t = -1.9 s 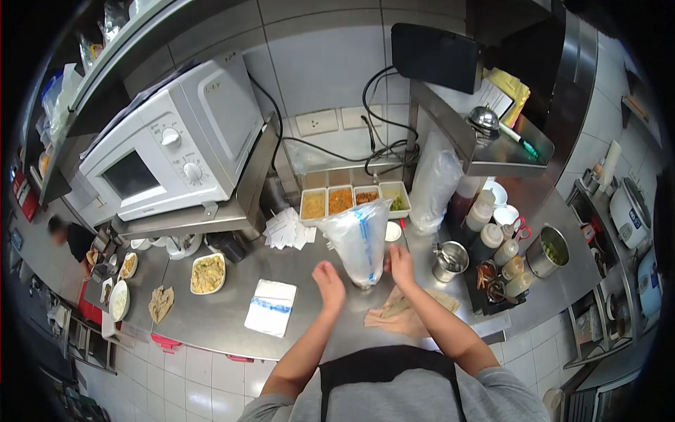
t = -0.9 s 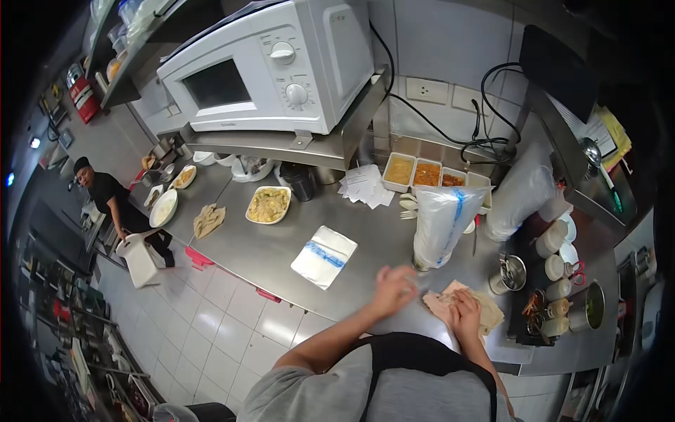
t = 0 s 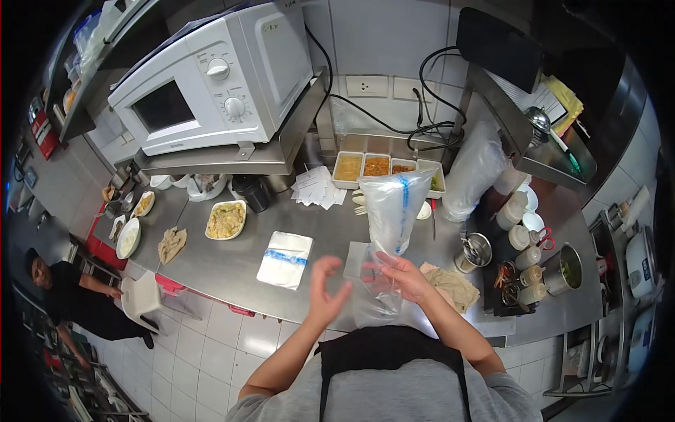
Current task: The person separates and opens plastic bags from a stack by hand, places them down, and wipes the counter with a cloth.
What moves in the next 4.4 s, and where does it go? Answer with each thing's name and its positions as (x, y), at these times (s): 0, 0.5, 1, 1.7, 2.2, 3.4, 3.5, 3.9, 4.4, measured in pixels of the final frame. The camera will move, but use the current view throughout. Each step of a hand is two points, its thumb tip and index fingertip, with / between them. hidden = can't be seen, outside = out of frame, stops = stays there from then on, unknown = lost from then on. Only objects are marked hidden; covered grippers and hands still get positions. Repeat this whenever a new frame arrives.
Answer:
clear plastic bag with blue print: (371, 283) (375, 278) (402, 279) (389, 204) (383, 211) (425, 197) stops
clear plastic bag with blue print: (285, 260) (285, 260) (285, 260) (285, 260) (285, 260) (285, 260) (285, 260) (287, 256) (364, 248)
peach and beige cloth: (448, 289) (448, 289) (448, 289) (448, 289) (448, 289) (459, 285) (453, 287) (434, 288) (444, 287)
left hand: (355, 286)/(351, 269) (369, 250)/(372, 242) (386, 275)/(389, 285) (368, 222)/(373, 224) (369, 230)/(370, 230) (414, 276)/(406, 254) (411, 293)/(410, 282) (303, 255)/(292, 247) (345, 255)/(337, 254)
right hand: (383, 269)/(373, 256) (401, 254)/(395, 241) (409, 241)/(404, 246) (410, 203)/(409, 204) (412, 220)/(412, 221) (426, 284)/(429, 277) (423, 286)/(426, 280) (420, 283)/(424, 280) (394, 258)/(375, 254)

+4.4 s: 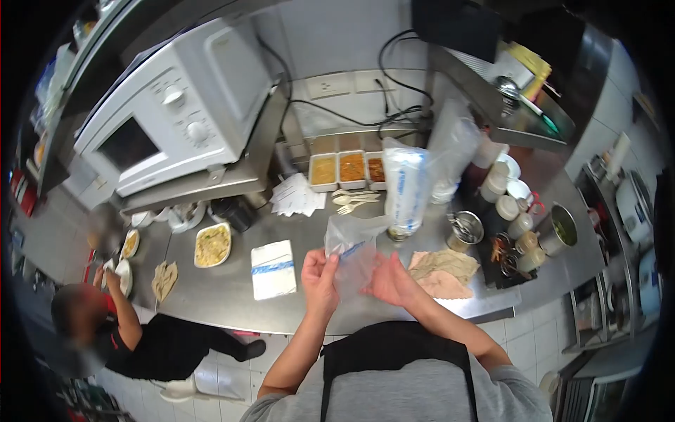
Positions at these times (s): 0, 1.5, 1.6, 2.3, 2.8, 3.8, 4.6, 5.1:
clear plastic bag with blue print: (353, 249) hidden (450, 286) (398, 196) (396, 201) (405, 191) stops
clear plastic bag with blue print: (273, 269) (273, 269) (273, 269) (273, 269) (273, 269) (273, 269) (287, 233) (426, 330)

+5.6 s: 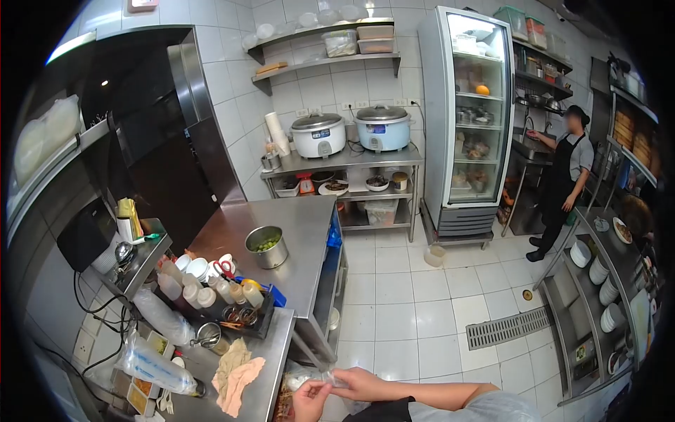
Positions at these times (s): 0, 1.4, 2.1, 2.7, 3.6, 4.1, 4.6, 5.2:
clear plastic bag with blue print: (331, 380) (384, 346) (394, 351) (300, 383) (165, 375) hidden hidden (158, 357)
left hand: (326, 389)/(323, 382) (360, 351)/(360, 337) (357, 347)/(359, 345) (281, 386)/(297, 389) (173, 391)/(173, 389) unknown
right hand: (333, 394)/(335, 383) (398, 333)/(401, 335) (397, 338)/(398, 340) (295, 349)/(293, 357) (176, 364)/(179, 364) unknown

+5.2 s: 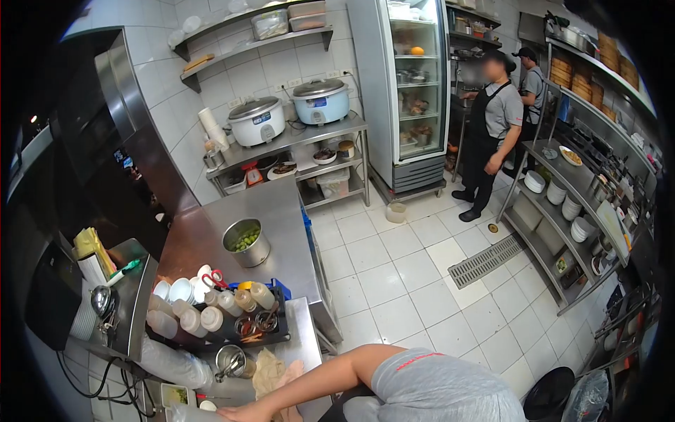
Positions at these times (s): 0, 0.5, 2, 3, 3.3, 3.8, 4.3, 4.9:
clear plastic bag with blue print: outside outside (322, 414) hidden hidden (409, 397) (409, 360) (366, 381)
left hand: (248, 403)/(233, 401) outside (321, 419)/(316, 419) (413, 369)/(408, 370) (420, 367)/(414, 368) (399, 375)/(397, 379) (399, 368)/(391, 365) (323, 402)/(332, 392)
right hand: outside/(210, 408) (287, 404)/(262, 396) (310, 398)/(307, 404) outside outside (417, 274)/(413, 270) (405, 335)/(395, 340) (378, 354)/(367, 353)

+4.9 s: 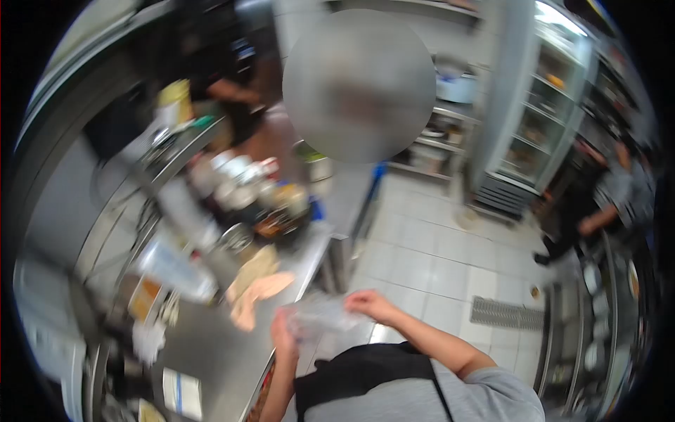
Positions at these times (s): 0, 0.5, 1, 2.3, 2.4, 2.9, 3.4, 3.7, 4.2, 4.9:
clear plastic bag with blue print: (322, 320) (225, 309) (164, 300) (166, 270) stops
clear plastic bag with blue print: (181, 394) (181, 394) (181, 394) (181, 394) (181, 394) (181, 394) (179, 395) (171, 395) (172, 366) (199, 332)
left hand: (277, 312)/(291, 310) (242, 302)/(236, 293) (191, 281)/(193, 279) (177, 284)/(181, 283) (181, 288)/(185, 287) (206, 305)/(205, 306) (178, 363)/(168, 365) (158, 355)/(158, 360) (161, 361)/(160, 366) (192, 353)/(186, 356)
right hand: (350, 306)/(343, 299) (272, 254)/(279, 267) (197, 265)/(198, 269) (191, 253)/(194, 258) (198, 258)/(201, 261) (213, 276)/(218, 276) (237, 302)/(238, 300) (216, 321)/(221, 319) (203, 339)/(210, 350) (189, 316)/(191, 323)

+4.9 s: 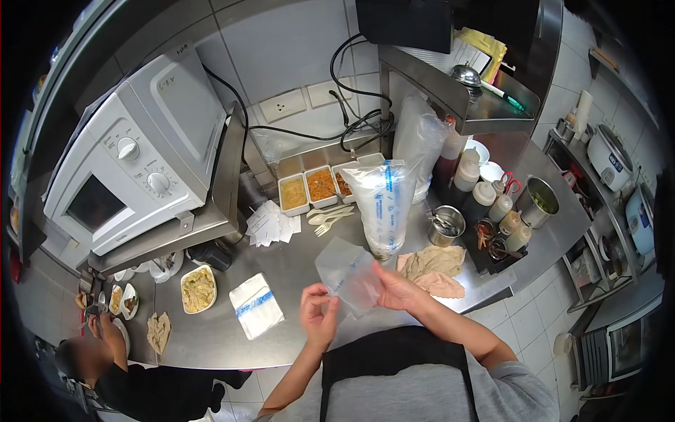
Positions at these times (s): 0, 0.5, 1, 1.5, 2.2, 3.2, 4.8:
clear plastic bag with blue print: (349, 275) (389, 297) (377, 279) (384, 228) (376, 210) (364, 201) (366, 198)
left hand: (338, 301)/(329, 299) (352, 278)/(364, 255) (360, 261)/(371, 274) (351, 178)/(354, 184) (361, 232)/(366, 235) (376, 226)/(365, 205) (405, 294)/(399, 294)
right hand: (369, 266)/(359, 269) (370, 282)/(369, 279) (387, 248)/(390, 262) (416, 174)/(419, 175) (402, 213)/(405, 213) (401, 216)/(394, 206) (414, 284)/(413, 277)

